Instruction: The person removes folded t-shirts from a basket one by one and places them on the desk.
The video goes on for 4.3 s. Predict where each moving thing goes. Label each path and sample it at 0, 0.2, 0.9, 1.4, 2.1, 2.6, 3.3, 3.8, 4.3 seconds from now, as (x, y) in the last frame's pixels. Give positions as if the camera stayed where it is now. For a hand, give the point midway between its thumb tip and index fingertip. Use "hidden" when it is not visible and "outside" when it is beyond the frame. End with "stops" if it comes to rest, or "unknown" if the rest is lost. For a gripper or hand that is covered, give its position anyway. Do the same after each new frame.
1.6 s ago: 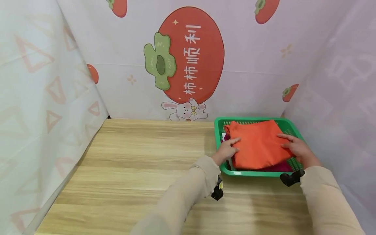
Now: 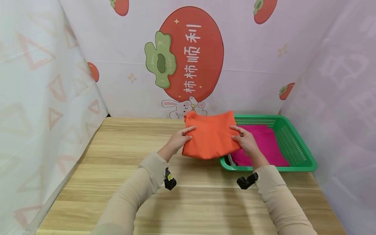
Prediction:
orange folded t-shirt: (210, 135) (205, 135) (185, 136) (179, 139) (178, 145) stops
left hand: (194, 132) (190, 132) (170, 133) (166, 136) (161, 142) (156, 144) (165, 133) (185, 133) (211, 139)
right hand: (232, 131) (226, 132) (204, 133) (197, 138) (195, 146) (197, 145) (199, 130) (217, 125) (237, 131)

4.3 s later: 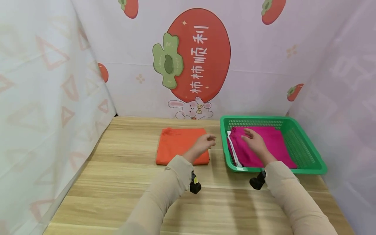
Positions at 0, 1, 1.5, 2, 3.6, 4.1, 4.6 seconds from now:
left hand: (217, 140) (250, 156) (251, 161) (251, 157) (254, 156) (249, 151) (247, 151)
right hand: (243, 132) (277, 148) unknown

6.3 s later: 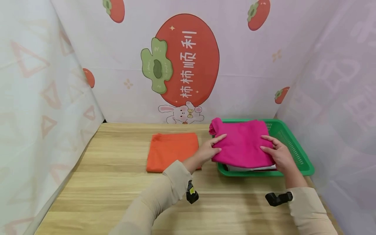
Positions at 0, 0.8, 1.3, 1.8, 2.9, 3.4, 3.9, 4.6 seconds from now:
magenta folded t-shirt: (242, 144) (197, 142) (165, 143) (145, 146) (124, 150) (123, 153) stops
left hand: (225, 142) (179, 140) (146, 142) (126, 142) (103, 145) (100, 151) (104, 152) (103, 151)
right hand: (260, 141) (216, 141) (183, 144) (162, 148) (141, 152) (141, 157) (141, 157) (146, 155)

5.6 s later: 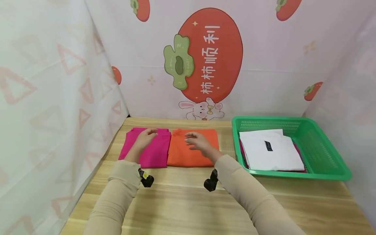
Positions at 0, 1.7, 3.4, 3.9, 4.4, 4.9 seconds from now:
left hand: (156, 132) (235, 147) (261, 160) (262, 159) (259, 158) (264, 157)
right hand: (184, 138) (277, 144) (296, 157) (297, 155) unknown

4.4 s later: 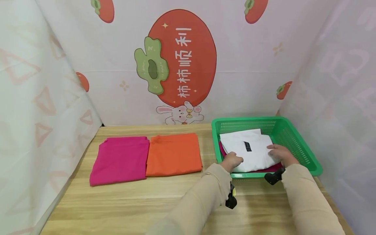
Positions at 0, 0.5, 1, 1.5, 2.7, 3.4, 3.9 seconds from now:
white folded t-shirt with black label: (248, 151) (249, 151) (249, 150) (249, 150) (232, 147) (178, 162) (146, 178)
left hand: (240, 159) (243, 159) (243, 156) (243, 154) (215, 149) (159, 167) (123, 182)

